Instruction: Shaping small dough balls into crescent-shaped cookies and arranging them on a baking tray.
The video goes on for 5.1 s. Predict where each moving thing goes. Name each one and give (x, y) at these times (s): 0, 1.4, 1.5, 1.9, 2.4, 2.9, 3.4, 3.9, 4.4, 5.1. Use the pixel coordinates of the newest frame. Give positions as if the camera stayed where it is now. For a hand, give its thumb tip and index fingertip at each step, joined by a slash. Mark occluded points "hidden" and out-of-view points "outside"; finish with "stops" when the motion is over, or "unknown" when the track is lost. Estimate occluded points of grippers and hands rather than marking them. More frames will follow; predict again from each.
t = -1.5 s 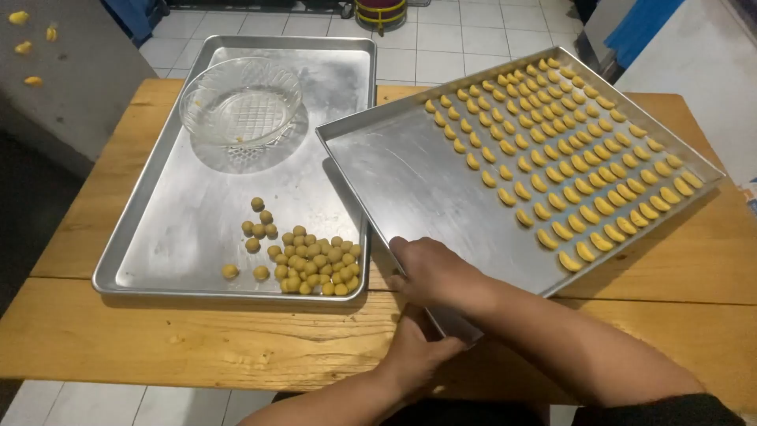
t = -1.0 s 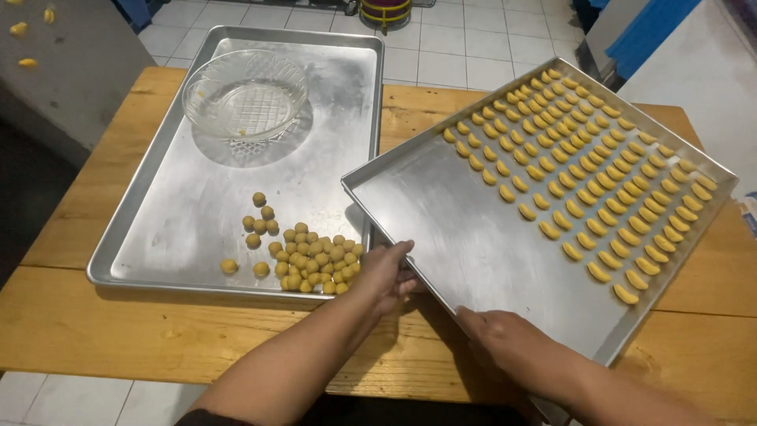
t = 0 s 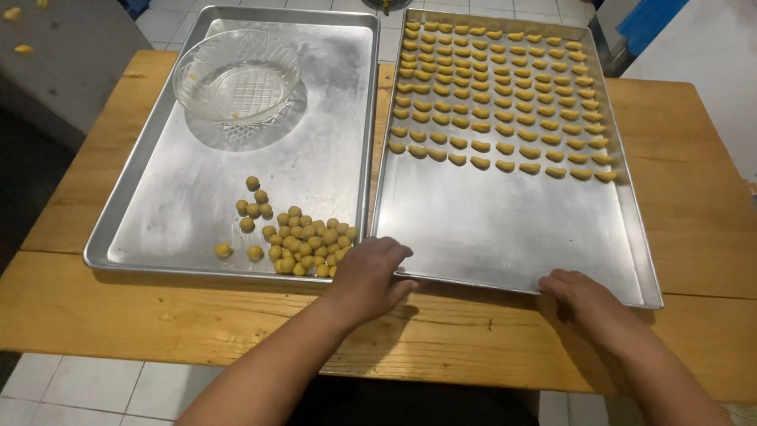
metal baking tray with crescent cookies: (506, 148) (490, 142) stops
yellow dough piece: hidden hidden hidden (331, 229) hidden hidden hidden hidden hidden (411, 224)
left hand: (417, 286)/(409, 256) (289, 164)/(319, 156) (292, 163)/(320, 155) (316, 177)/(351, 166) (378, 187)/(436, 182) (399, 179)/(463, 179) (385, 195)/(425, 187) (374, 206)/(431, 186) (383, 197)/(439, 190) (357, 184)/(408, 166)
right hand: (556, 305)/(555, 308) (353, 241)/(350, 232) (346, 238)/(346, 230) (331, 239)/(336, 227) (417, 253)/(429, 181) (415, 223)/(453, 164) (398, 314)/(410, 219) (434, 234)/(474, 164) (425, 245)/(457, 174) (412, 239)/(415, 219)

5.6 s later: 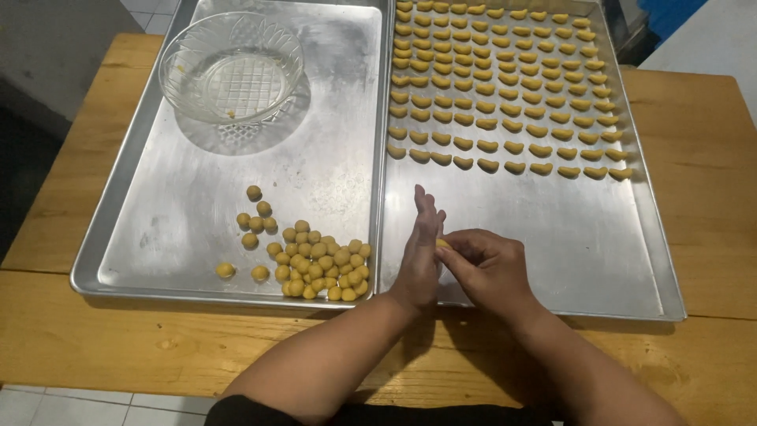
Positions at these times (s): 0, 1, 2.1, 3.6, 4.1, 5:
yellow dough piece: (441, 244) (396, 168) stops
yellow dough piece: hidden hidden (375, 226) hidden (399, 249) hidden
left hand: (417, 214)/(416, 188) (280, 152)/(293, 137) (306, 143)/(327, 140) (314, 195)/(406, 171) (341, 255)/(401, 164) (336, 236)/(430, 170)
right hand: (438, 248)/(438, 240) (394, 173)/(403, 165) (371, 231)/(361, 218) (355, 344)/(352, 223) (364, 262)/(414, 159) (395, 259)/(442, 156)

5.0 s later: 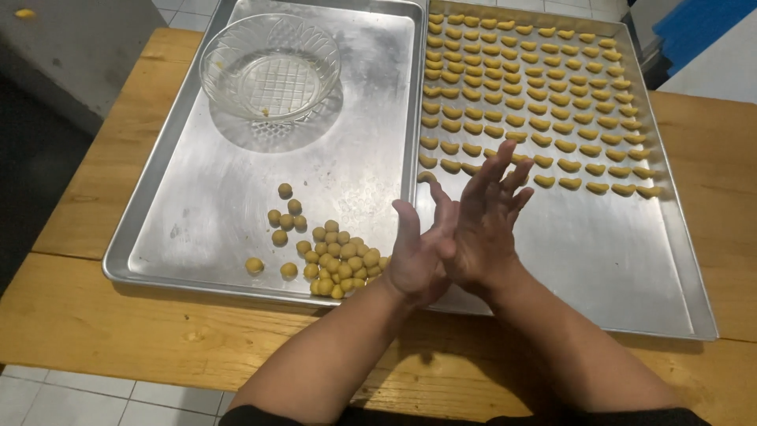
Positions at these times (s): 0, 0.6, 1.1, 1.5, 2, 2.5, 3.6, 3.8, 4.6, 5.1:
yellow dough piece: hidden hidden hidden hidden (432, 244) (442, 238) (422, 195) stops
left hand: (385, 232)/(477, 174) (391, 226)/(488, 171) (395, 211)/(479, 194) (387, 198)/(467, 177) (383, 195)/(436, 171) (414, 213)/(414, 164) (302, 157)/(335, 140) (312, 159)/(344, 144) (335, 157)/(362, 145) (398, 172)/(448, 177)
right hand: (433, 260)/(487, 162) (424, 308)/(459, 200) (450, 244)/(498, 157) (443, 249)/(485, 156) (432, 254)/(430, 233) (439, 243)/(439, 231) (428, 196)/(433, 188) (425, 198)/(431, 189) (400, 271)/(395, 260) (404, 246)/(409, 217)

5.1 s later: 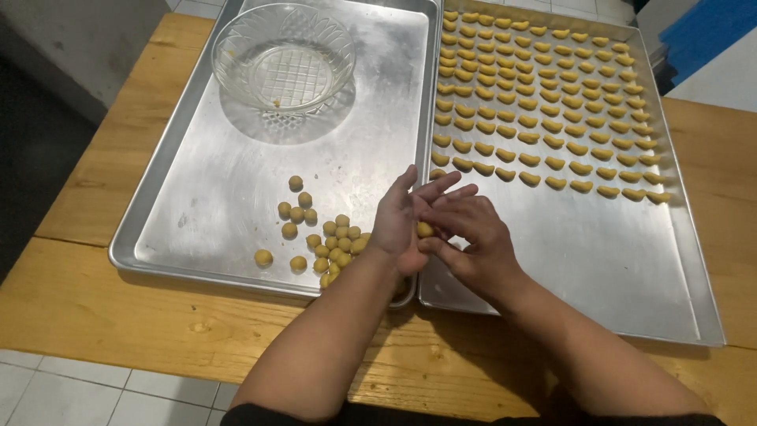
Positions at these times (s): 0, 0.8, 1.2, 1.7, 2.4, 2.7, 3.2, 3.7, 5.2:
yellow dough piece: (425, 228) hidden hidden hidden hidden hidden hidden (442, 245) (445, 216)
left hand: (411, 168)/(460, 175) (393, 183)/(481, 183) (403, 337)/(432, 216) (415, 182)/(493, 160) (400, 192)/(475, 158) (408, 208)/(481, 166) (412, 195)/(486, 167) (380, 193)/(443, 182) (322, 163)/(338, 148)
right hand: (415, 243)/(422, 214) (403, 325)/(423, 206) (445, 251)/(483, 167) (425, 317)/(459, 202) (426, 322)/(473, 207) (458, 256)/(512, 169) (438, 284)/(479, 188) (440, 267)/(452, 229) (451, 217)/(451, 209)

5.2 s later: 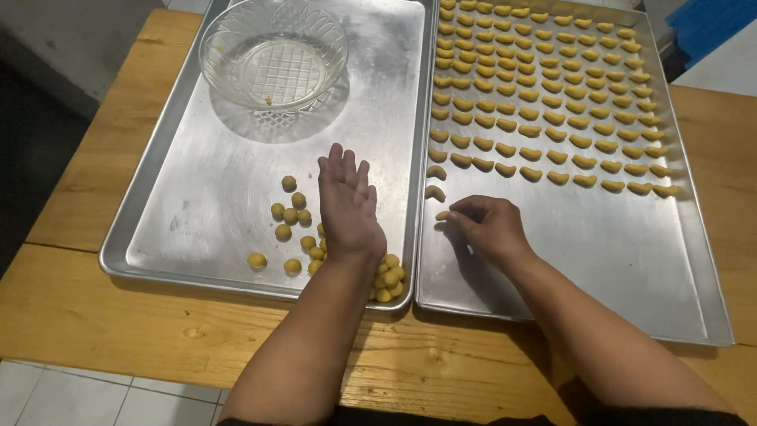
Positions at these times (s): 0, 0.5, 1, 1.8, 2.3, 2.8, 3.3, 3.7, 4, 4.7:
left hand: (314, 163)/(332, 146) (329, 165)/(343, 148) (335, 164)/(364, 144) (378, 160)/(409, 153) (393, 182)/(446, 199) (398, 198)/(479, 191) (408, 355)/(435, 218) (412, 324)/(451, 210) (416, 220)/(500, 186) (404, 220)/(473, 184)
right hand: (451, 215)/(451, 206) (436, 213)/(437, 205) (393, 277)/(401, 250) (402, 238)/(408, 224) (423, 223)/(430, 173) (431, 282)/(462, 176) (424, 297)/(459, 188) (432, 296)/(474, 188) (450, 270)/(493, 176) (442, 287)/(478, 186)

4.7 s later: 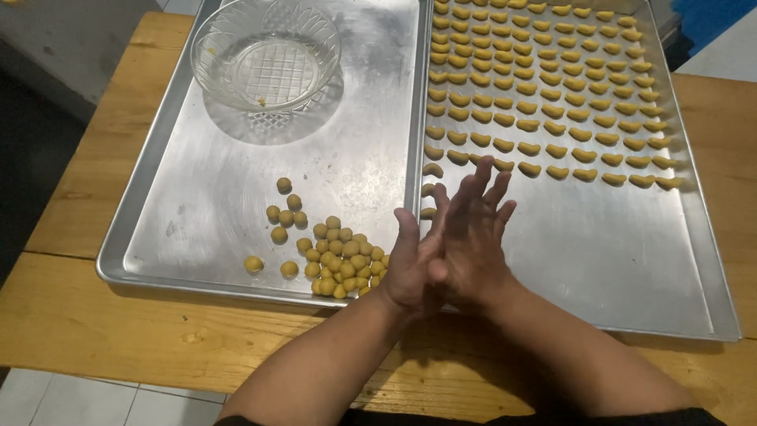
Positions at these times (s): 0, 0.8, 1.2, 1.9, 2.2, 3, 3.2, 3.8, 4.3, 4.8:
yellow dough piece: hidden (436, 255) (442, 246) (427, 230) (430, 227) (429, 225) (427, 225) (427, 223) hidden hidden
yellow dough piece: hidden hidden hidden hidden hidden hidden hidden hidden (399, 247) (430, 253)
left hand: (391, 214)/(462, 175) (399, 208)/(415, 158) (417, 226)/(413, 177) (326, 172)/(346, 151) (324, 171)/(345, 147) (322, 169)/(343, 147) (322, 170)/(343, 147) (314, 163)/(337, 141) (358, 162)/(384, 147) (383, 189)/(447, 186)
right hand: (432, 280)/(465, 177) (437, 268)/(433, 249) (433, 252)/(430, 242) (433, 229)/(436, 222) (440, 236)/(444, 223) (443, 231)/(444, 222) (439, 230)/(441, 221) (381, 290)/(385, 268) (394, 257)/(395, 241) (439, 239)/(433, 157)

